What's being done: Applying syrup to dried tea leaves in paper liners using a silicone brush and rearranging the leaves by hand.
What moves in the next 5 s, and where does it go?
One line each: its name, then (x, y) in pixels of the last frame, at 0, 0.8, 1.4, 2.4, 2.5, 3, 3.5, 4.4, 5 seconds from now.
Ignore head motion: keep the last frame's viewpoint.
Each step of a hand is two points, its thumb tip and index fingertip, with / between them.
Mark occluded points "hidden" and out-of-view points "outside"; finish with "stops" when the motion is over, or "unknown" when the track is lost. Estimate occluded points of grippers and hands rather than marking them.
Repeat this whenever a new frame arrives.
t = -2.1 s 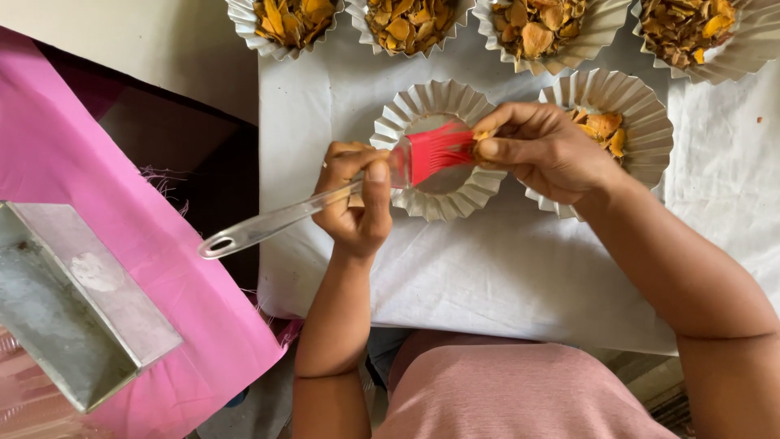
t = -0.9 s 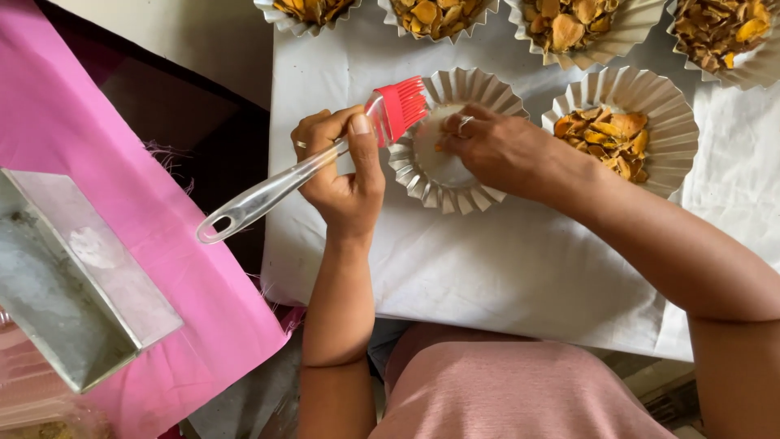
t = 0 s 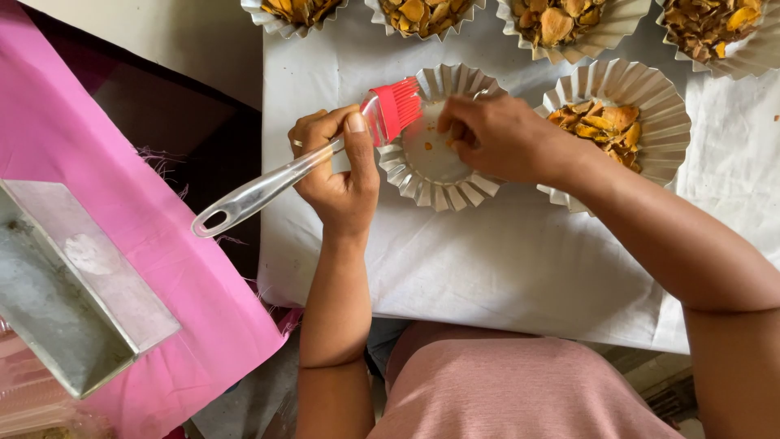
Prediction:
red silicone brush with clear handle: (317, 159) (338, 163) (317, 163) (328, 166) (325, 166) (318, 167) (305, 177) (318, 155) (346, 97)
empty fluted cup: (444, 137) (444, 137) (444, 137) (444, 137) (444, 137) (444, 137) (471, 127) hidden hidden
left hand: (355, 117)/(358, 114) (376, 128)/(379, 122) (349, 121)/(350, 110) (366, 129)/(367, 123) (364, 127)/(366, 122) (352, 125)/(355, 122) (340, 137)/(344, 127) (336, 127)/(328, 111) (325, 114)/(368, 62)
right hand: (457, 141)/(452, 131) (590, 133)/(589, 119) (440, 145)/(443, 138) (606, 112)/(608, 106) (637, 102)/(636, 97) (555, 180)/(548, 144) (495, 201)/(505, 208) (748, 201)/outside (646, 203)/(664, 178)

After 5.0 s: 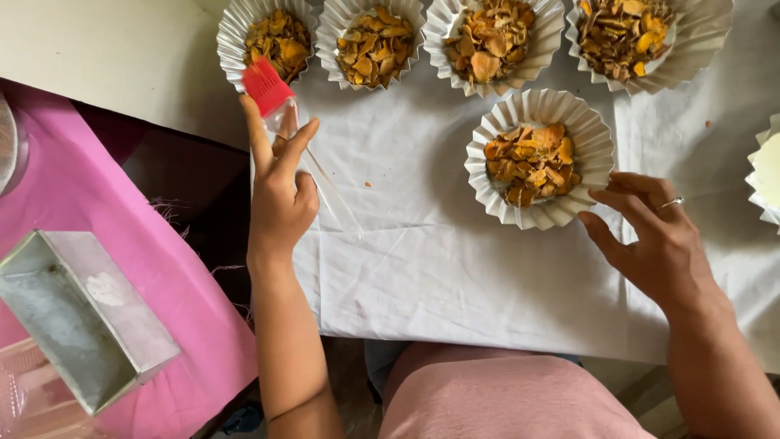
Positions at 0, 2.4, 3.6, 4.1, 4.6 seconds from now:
red silicone brush with clear handle: (301, 149) (345, 30) stops
small fluted cup of dried leaves: hidden (616, 304) (267, 145) stops
left hand: (287, 164)/(314, 120) (517, 340)/(522, 330) (293, 182)/(282, 195) (316, 202)/(301, 191) (391, 252)/(411, 247)
right hand: (583, 217)/(592, 193) (684, 283)/(686, 282) unknown

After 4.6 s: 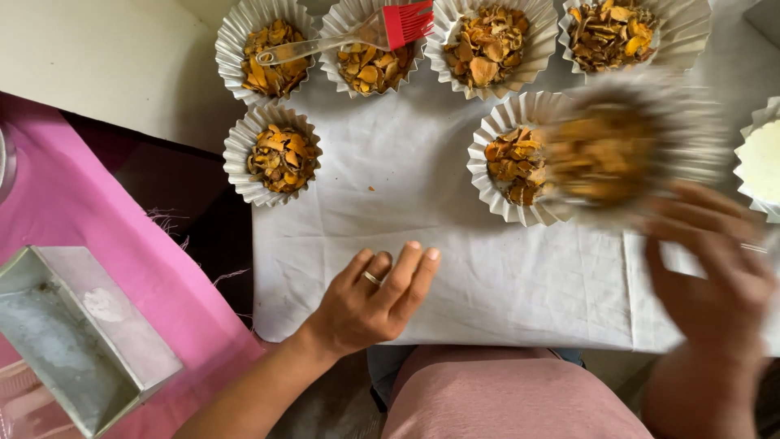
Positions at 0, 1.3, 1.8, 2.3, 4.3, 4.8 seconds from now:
large fluted cup of dried leaves: (530, 159) (530, 159) (530, 159) (530, 159) (521, 177) (513, 175)
small fluted cup of dried leaves: (631, 149) (377, 152) stops
left hand: (404, 258)/(426, 252) (374, 230)/(379, 224) (381, 252)/(387, 244) (337, 245)/(333, 232) (498, 241)/(483, 221) (494, 237)/(479, 219)

